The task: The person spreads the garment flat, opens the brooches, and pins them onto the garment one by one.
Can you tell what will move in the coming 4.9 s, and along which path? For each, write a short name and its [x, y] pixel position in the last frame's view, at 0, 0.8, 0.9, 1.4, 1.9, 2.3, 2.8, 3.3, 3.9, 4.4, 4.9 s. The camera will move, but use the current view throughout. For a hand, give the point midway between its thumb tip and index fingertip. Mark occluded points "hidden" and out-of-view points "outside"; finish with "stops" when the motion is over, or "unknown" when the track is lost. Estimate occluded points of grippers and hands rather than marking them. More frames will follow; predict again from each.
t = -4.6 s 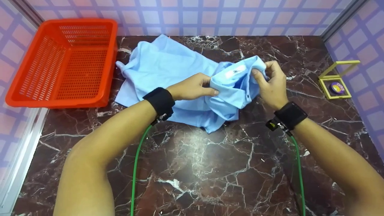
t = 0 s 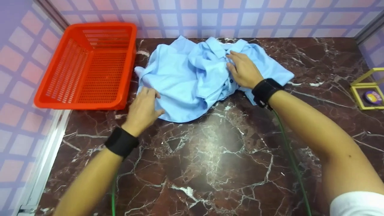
light blue button-up shirt: hidden [206, 83] [206, 86] [207, 93] [210, 97] [211, 96] [214, 93] [215, 97] [217, 98] [218, 100] [220, 97]

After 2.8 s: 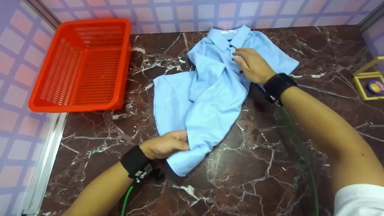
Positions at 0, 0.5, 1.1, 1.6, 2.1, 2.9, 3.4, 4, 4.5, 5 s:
light blue button-up shirt: [213, 91] [214, 94] [217, 95] [217, 97] [220, 94] [222, 86] [223, 85] [225, 90] [224, 94] [222, 100]
left hand: [195, 144] [176, 140] [196, 128] [196, 123] [197, 112] [199, 88] [195, 76] [180, 85] [172, 89] [171, 114]
right hand: [232, 53] [260, 75] [246, 106] [245, 108] [243, 110] [220, 121] unknown

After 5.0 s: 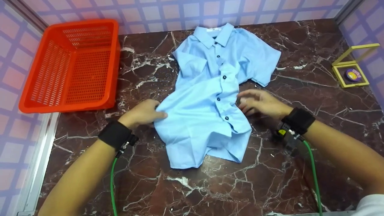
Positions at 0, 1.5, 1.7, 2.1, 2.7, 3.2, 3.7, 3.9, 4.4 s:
light blue button-up shirt: [211, 94] [218, 102] [219, 104] [218, 103] [219, 105] [219, 105] [219, 105] [217, 105] hidden
left hand: [163, 110] [257, 157] [258, 165] [255, 157] [217, 80] [198, 77] [189, 77] [179, 77] unknown
right hand: [238, 96] [243, 65] [246, 63] [249, 61] [248, 61] [248, 61] [247, 61] [241, 56] unknown

